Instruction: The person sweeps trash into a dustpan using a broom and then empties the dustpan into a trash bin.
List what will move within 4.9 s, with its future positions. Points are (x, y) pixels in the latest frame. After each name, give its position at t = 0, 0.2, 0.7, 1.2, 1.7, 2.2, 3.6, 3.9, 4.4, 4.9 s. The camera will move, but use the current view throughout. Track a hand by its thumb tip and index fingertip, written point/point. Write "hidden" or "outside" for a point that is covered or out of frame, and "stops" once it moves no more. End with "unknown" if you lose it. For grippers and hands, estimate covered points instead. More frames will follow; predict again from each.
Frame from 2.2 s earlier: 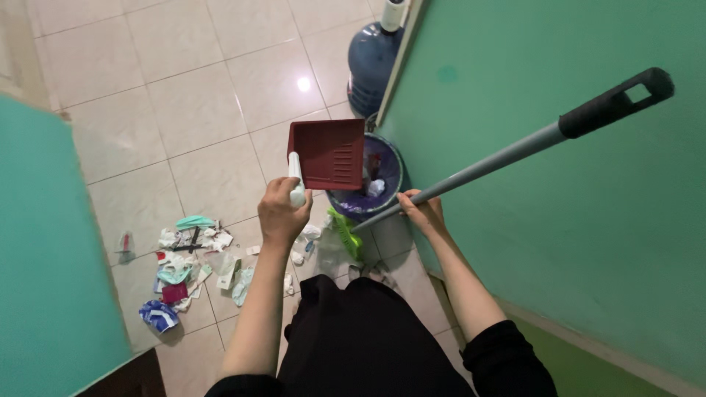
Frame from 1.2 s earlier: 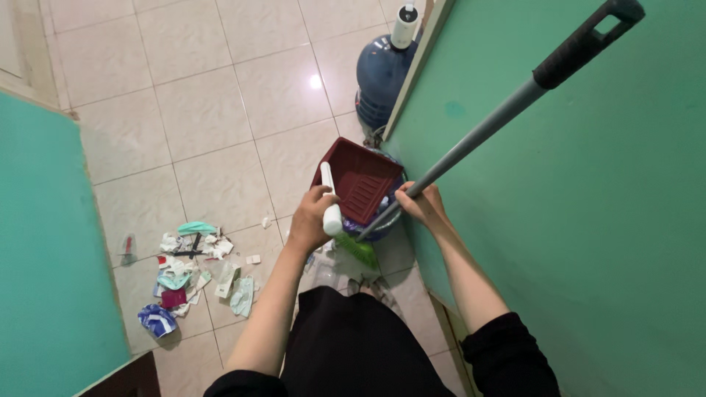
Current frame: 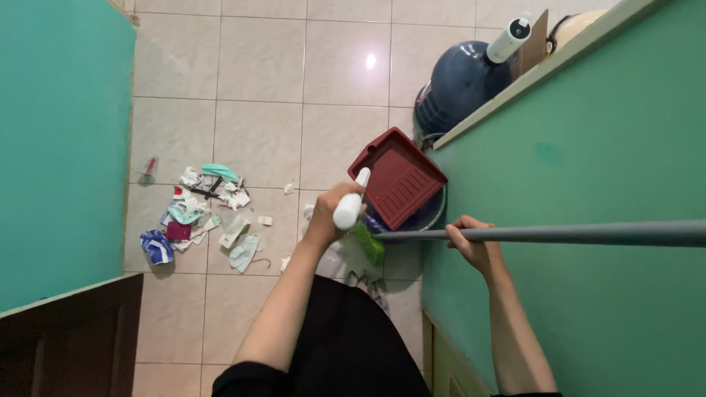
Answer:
dark red dustpan with white handle: (396, 179) (394, 177) (402, 173) (407, 166) (405, 164) (402, 166) (401, 173) (397, 174) stops
green broom with gray handle: (480, 234) (481, 233) (493, 239) (496, 227) (499, 224) (498, 227) (499, 242) stops
left hand: (365, 206)/(361, 191) (361, 180)/(355, 166) (378, 145)/(377, 133) (385, 131)/(380, 119) (386, 130)/(382, 118) (391, 124)/(386, 112) (387, 137)/(386, 129) (378, 142)/(375, 129) (379, 147)/(367, 130) (381, 144)/(381, 135)
right hand: (449, 226)/(450, 232) (448, 225)/(450, 231) (457, 229)/(456, 233) (454, 220)/(454, 224) (456, 216)/(456, 221) (460, 218)/(460, 222) (463, 231)/(462, 232) stops

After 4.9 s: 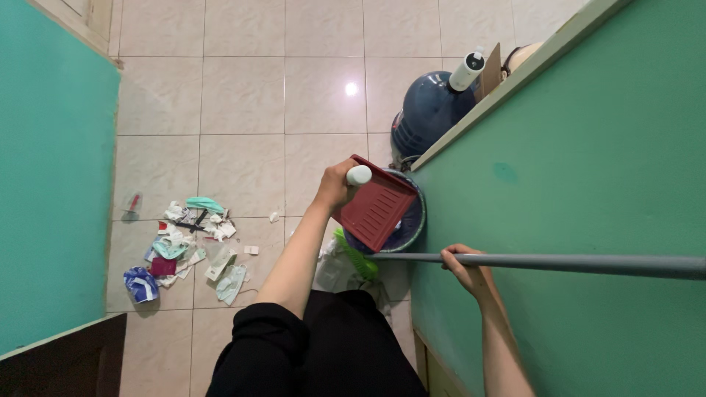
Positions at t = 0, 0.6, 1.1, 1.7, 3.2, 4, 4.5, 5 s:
dark red dustpan with white handle: (374, 204) (374, 204) (369, 200) (378, 199) (378, 199) (364, 190) (349, 184) (350, 183)
green broom with gray handle: (474, 259) (475, 258) (454, 217) (430, 190) (428, 194) (440, 200) (431, 214) (437, 230)
left hand: (361, 178)/(361, 170) (364, 182)/(360, 168) (364, 180)/(362, 174) (368, 190)/(364, 184) (365, 199)/(366, 186) (358, 186)/(355, 175) (373, 190)/(368, 174) (363, 191)/(360, 174)
right hand: (444, 251)/(443, 253) (444, 250)/(443, 251) (423, 220)/(425, 222) (408, 201)/(411, 198) (409, 201)/(411, 199) (406, 205)/(413, 203) (407, 188)/(413, 173) (452, 195)/(460, 197)

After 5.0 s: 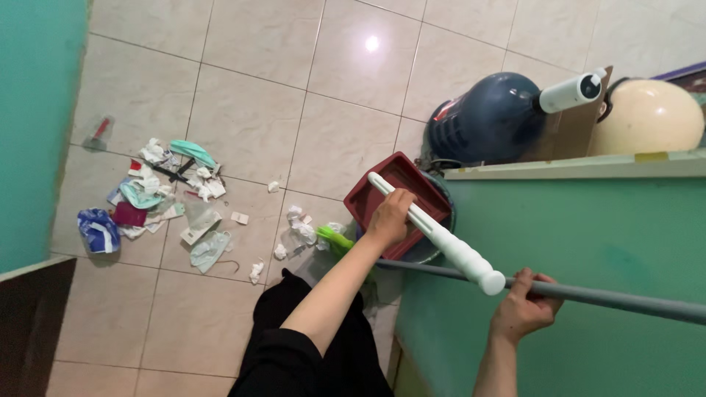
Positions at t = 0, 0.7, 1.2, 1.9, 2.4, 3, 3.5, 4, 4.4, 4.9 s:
dark red dustpan with white handle: (397, 205) (403, 202) (405, 205) (407, 210) (381, 186) (249, 369) outside outside outside (120, 396)
green broom with gray handle: (474, 277) (462, 286) (484, 303) stops
left hand: (410, 219)/(414, 200) (410, 217)/(414, 198) (407, 219)/(414, 202) (369, 214)/(358, 199) (335, 185)/(331, 182) (216, 312)/(214, 313) (87, 361)/(78, 363) (105, 355)/(95, 358) (67, 382)/(55, 387) (84, 378)/(75, 378)
right hand: (525, 269)/(533, 274) (544, 297)/(546, 303) (507, 297)/(550, 324) (450, 240)/(462, 221) (531, 247)/(560, 229) outside/(433, 385) outside outside outside (209, 370)/(246, 359)

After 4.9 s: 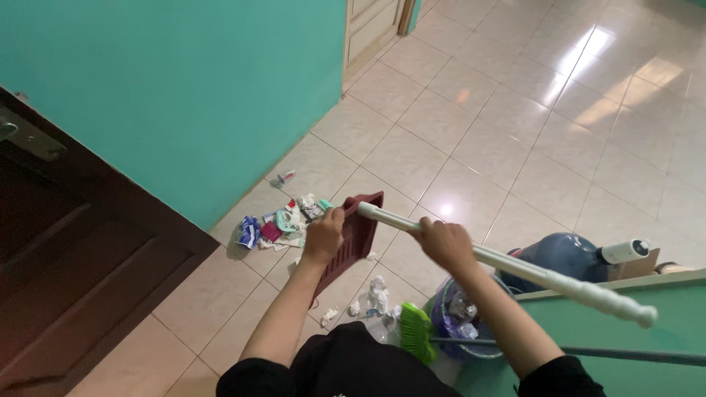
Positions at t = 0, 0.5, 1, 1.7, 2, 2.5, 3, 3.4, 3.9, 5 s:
dark red dustpan with white handle: (351, 237) (355, 242) (361, 246) (362, 253) (350, 235) (388, 243) (386, 254) (355, 264) (282, 285) (223, 243)
green broom with gray handle: (563, 351) (563, 351) (563, 351) (563, 351) (563, 351) (563, 351) (563, 351) (533, 308) (476, 291) (394, 197)
left hand: (337, 222)/(341, 216) (342, 227)/(346, 222) (348, 227)/(351, 223) (354, 230)/(354, 227) (338, 219)/(333, 216) (432, 224)/(436, 209) (372, 221)/(364, 217) (328, 241)/(322, 243) (242, 273)/(236, 276) (183, 245)/(180, 250)
right hand: (410, 234)/(428, 239) (397, 237)/(414, 233) (402, 241)/(411, 229) (418, 241)/(410, 234) (456, 228)/(452, 217) (441, 217)/(441, 204) (639, 336)/(698, 374) (588, 289)/(592, 289) (545, 269)/(538, 290) (473, 172)/(463, 190)

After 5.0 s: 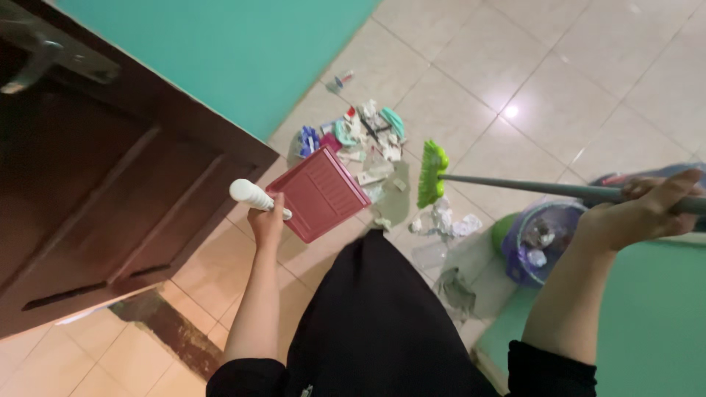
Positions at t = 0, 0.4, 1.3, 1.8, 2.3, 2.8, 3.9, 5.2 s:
dark red dustpan with white handle: (317, 195) (331, 177) (330, 178) (334, 176) (334, 180) (355, 194) (379, 231) (394, 177)
green broom with gray handle: (535, 186) (542, 199) (503, 271) (488, 300) (505, 283) (534, 265) (550, 279) (536, 275)
clear plastic cup with brown residue: hidden hidden hidden hidden (414, 193) (414, 193) (446, 222) (434, 204)
left hand: (280, 195)/(278, 198) (285, 175)/(281, 178) (301, 170)/(297, 168) (305, 171)/(299, 167) (308, 176)/(303, 174) (344, 197)/(338, 190) (378, 237)/(370, 226) (389, 181)/(393, 176)
right hand: (692, 178)/(657, 200) (699, 208)/(650, 230) unknown

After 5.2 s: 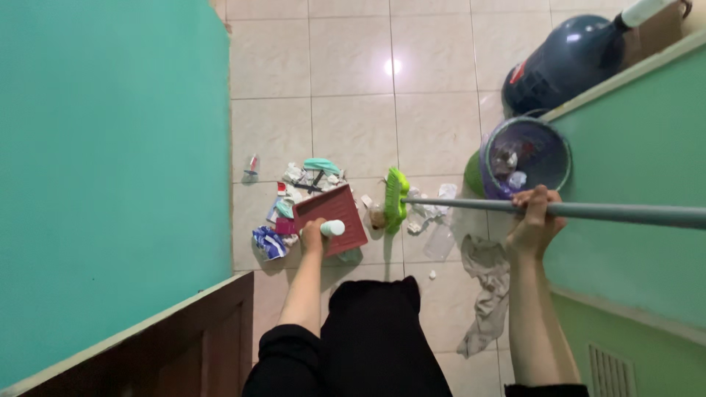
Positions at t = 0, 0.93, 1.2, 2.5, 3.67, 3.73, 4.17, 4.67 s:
dark red dustpan with white handle: (330, 221) (326, 220) (335, 216) (352, 231) (512, 203) (517, 196) (540, 182) (558, 171)
green broom with gray handle: (491, 205) (477, 222) (467, 213) (552, 279) outside outside outside outside
clear plastic cup with brown residue: (376, 216) (364, 212) (368, 203) (327, 225) (440, 170) (437, 168) (469, 134) (520, 180)
left hand: (328, 227)/(328, 220) (330, 232)/(332, 226) (339, 232)/(342, 227) (321, 258)/(313, 252) (474, 201)/(462, 191) (484, 194)/(470, 185) (525, 183)/(527, 171) (546, 193)/(556, 183)
right hand: (543, 188)/(534, 202) (504, 214)/(499, 228) (498, 210)/(495, 226) outside/(702, 369) outside outside outside outside

